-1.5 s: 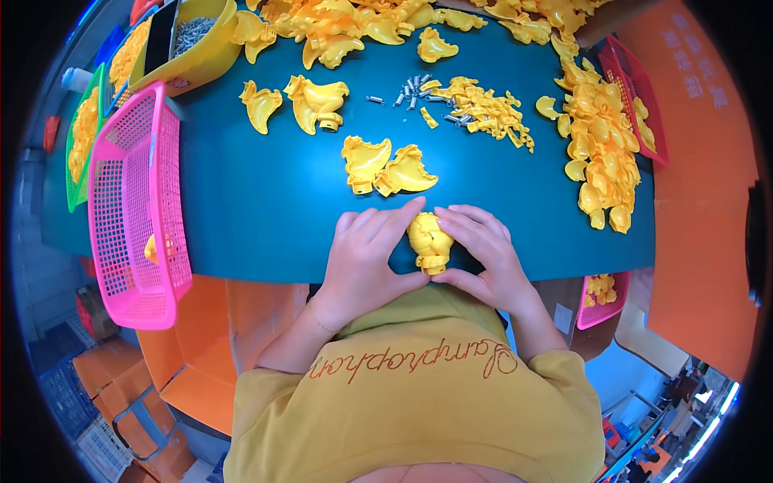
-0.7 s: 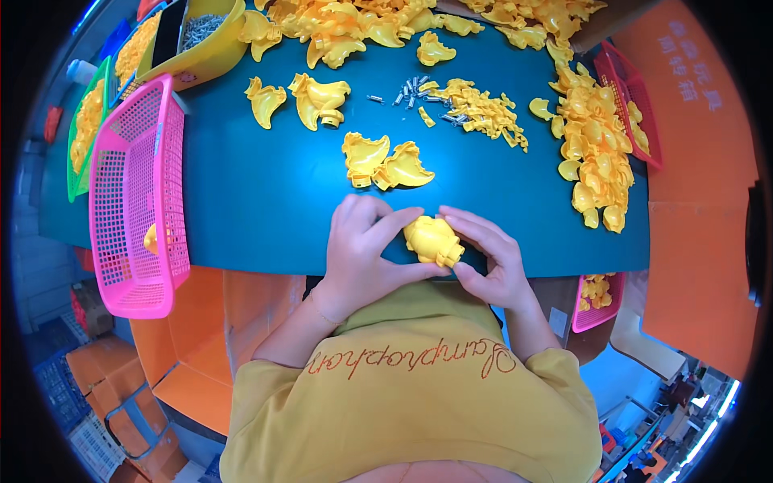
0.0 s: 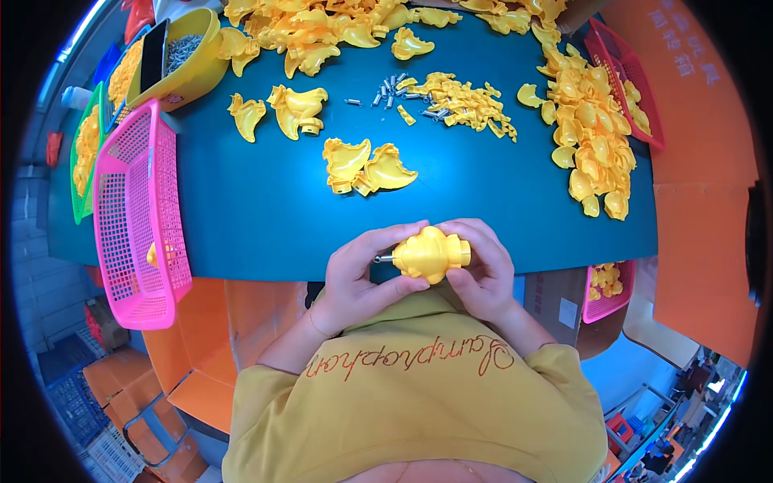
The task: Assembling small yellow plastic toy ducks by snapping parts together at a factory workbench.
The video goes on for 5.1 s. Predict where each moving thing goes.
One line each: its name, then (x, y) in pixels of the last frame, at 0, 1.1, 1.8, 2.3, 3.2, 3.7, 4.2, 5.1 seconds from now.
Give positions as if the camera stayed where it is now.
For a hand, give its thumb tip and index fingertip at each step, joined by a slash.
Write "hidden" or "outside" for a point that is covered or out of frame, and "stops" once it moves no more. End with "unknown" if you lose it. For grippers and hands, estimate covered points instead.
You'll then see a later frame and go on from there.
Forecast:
assembled yellow toy duck body: (430, 255) (412, 241) (144, 237) (144, 217) stops
yellow duck half shell: (386, 170) (386, 170) (386, 170) (398, 185) (416, 236) stops
left hand: (424, 291)/(414, 232) (396, 258)/(392, 239) (142, 231)/(127, 214) (387, 209)/(392, 183) (420, 269)/(407, 208) (421, 270)/(406, 211) (420, 269)/(406, 209) (418, 278)/(406, 196)
right hand: (439, 274)/(440, 225) (437, 254)/(433, 223) (452, 142)/(445, 130) (426, 156)/(417, 146) (439, 223)/(434, 213) (436, 224)/(434, 212) (453, 225)/(431, 209) (438, 213)/(434, 207)

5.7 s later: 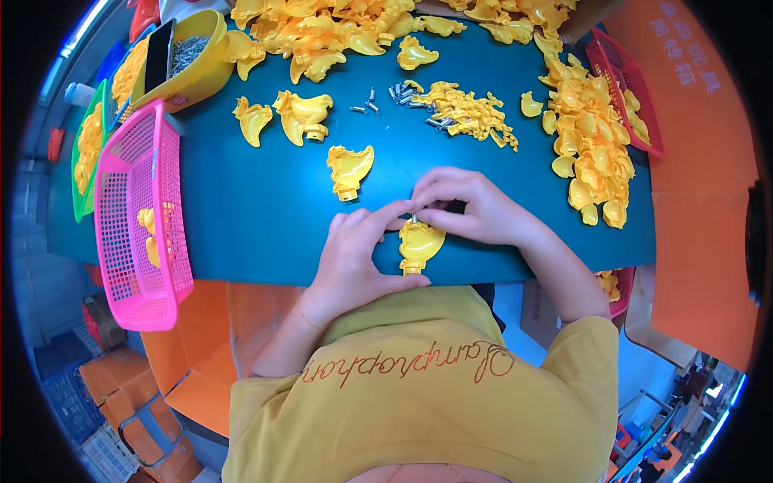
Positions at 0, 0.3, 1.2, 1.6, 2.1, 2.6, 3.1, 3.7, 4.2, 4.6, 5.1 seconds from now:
yellow duck wing piece: (530, 105) (530, 105) (428, 242) (415, 237) (407, 236) (405, 235) hidden hidden hidden hidden hidden
yellow duck half shell: (414, 54) (414, 54) (414, 54) (414, 54) (414, 54) (414, 54) (414, 54) (414, 54) (414, 54) (414, 54) (383, 164)
yellow duck half shell: (442, 25) (442, 25) (442, 25) (442, 25) (442, 25) (442, 25) (442, 25) (450, 29) (486, 87) (438, 55) (397, 156)
left hand: (422, 284)/(413, 205) (417, 282)/(410, 221) (428, 272)/(413, 219) (428, 271)/(412, 220) (428, 268)/(414, 218) (420, 262)/(410, 216) (422, 286)/(417, 220) (424, 282)/(419, 221) (422, 282)/(414, 221) (424, 282)/(417, 221) (425, 284)/(422, 226)
right hand: (423, 223)/(413, 214) (405, 236)/(399, 214) (436, 260)/(427, 230) (422, 245)/(424, 229) (416, 247)/(422, 234) (408, 252)/(416, 240) (443, 84)/(440, 65) (464, 43)/(458, 28) (490, 67)/(489, 54) (434, 44)/(431, 39) (390, 143)/(380, 131)

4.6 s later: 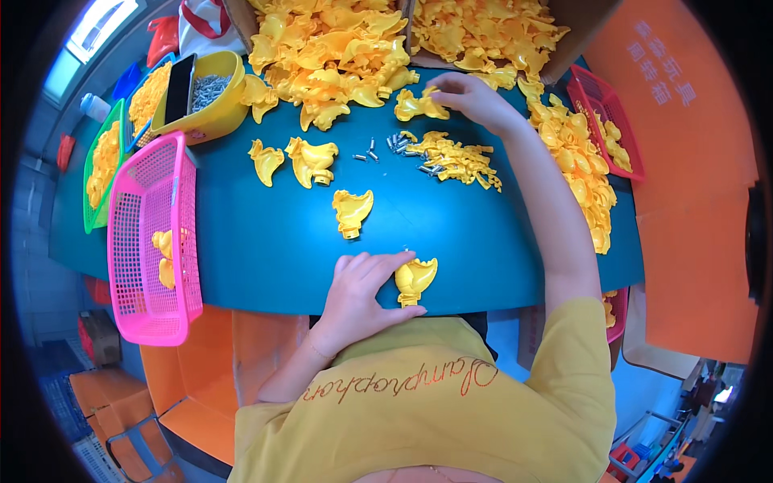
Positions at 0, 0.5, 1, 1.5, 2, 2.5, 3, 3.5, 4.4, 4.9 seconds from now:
yellow duck half shell: (408, 106) (383, 206) (352, 219) stops
yellow duck half shell: (432, 105) (392, 198) (407, 237) (397, 224) stops
yellow duck half shell: hidden hidden hidden hidden hidden (429, 92) (429, 92) (395, 87) hidden hidden
left hand: (420, 311)/(413, 256) (421, 314)/(417, 260) (421, 321)/(418, 270) (420, 304)/(397, 254) (420, 316)/(406, 265) (422, 317)/(411, 267) stops
right hand: (429, 95)/(427, 89) (390, 187)/(381, 176) (396, 227)/(384, 211) (436, 13)/(434, 9) (430, 19)/outside (465, 53)/(473, 51) (451, 123)/(450, 105) (401, 93)/(405, 85) (450, 88)/(436, 63) (475, 94)/(484, 79)

